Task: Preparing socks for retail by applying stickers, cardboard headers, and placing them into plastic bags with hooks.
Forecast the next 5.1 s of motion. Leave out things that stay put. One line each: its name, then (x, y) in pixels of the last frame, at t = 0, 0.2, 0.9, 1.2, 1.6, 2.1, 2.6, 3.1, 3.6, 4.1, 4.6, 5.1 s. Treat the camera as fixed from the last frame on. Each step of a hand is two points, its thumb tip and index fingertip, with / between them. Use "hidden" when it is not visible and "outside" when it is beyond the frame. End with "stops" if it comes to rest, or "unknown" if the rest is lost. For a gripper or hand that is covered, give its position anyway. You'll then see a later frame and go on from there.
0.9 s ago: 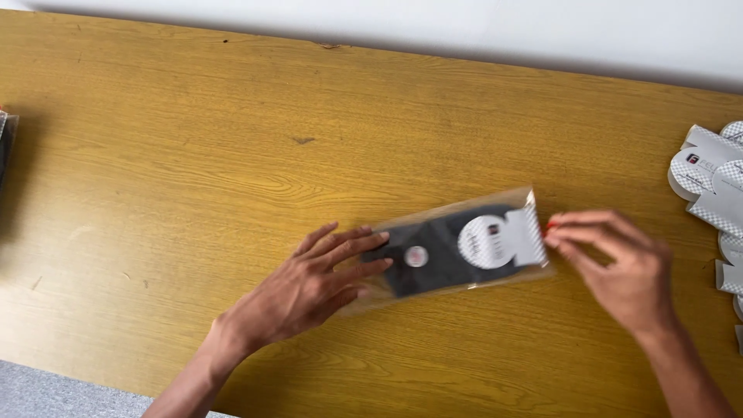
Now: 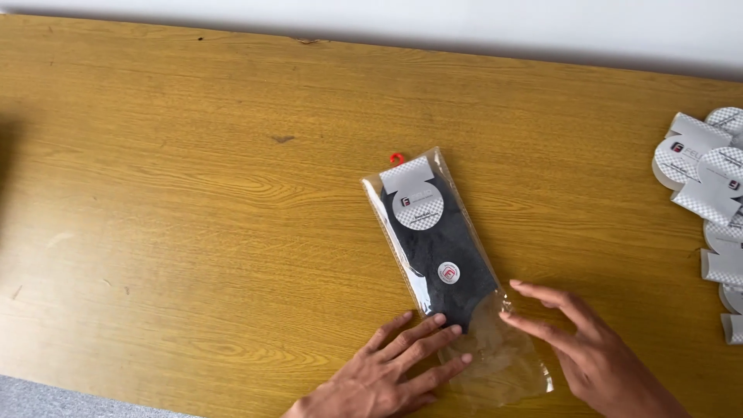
black socks in clear plastic bag with red hook: (439, 250) (437, 248) (426, 251) (431, 251) (434, 242) (428, 239) (428, 240) (431, 242) (419, 238) (426, 239) (288, 212) outside
left hand: (437, 390)/(466, 359) (455, 393)/(472, 345) (400, 371)/(413, 364) (414, 355)/(403, 352) (409, 322)/(394, 307) (430, 312)/(431, 283) (432, 312)/(429, 282) (417, 302)/(415, 270) (430, 332)/(376, 252) (418, 321)/(368, 245) (272, 289)/(266, 263) outside
right hand: (539, 350)/(496, 327) (552, 340)/(492, 324) (475, 360)/(468, 351) (475, 353)/(476, 347) (470, 331)/(481, 308) (453, 308)/(449, 295) (444, 291)/(448, 288) (467, 277)/(465, 266) (463, 355)/(454, 271) (449, 315)/(460, 278) (456, 319)/(450, 298) (490, 293)/(497, 295)

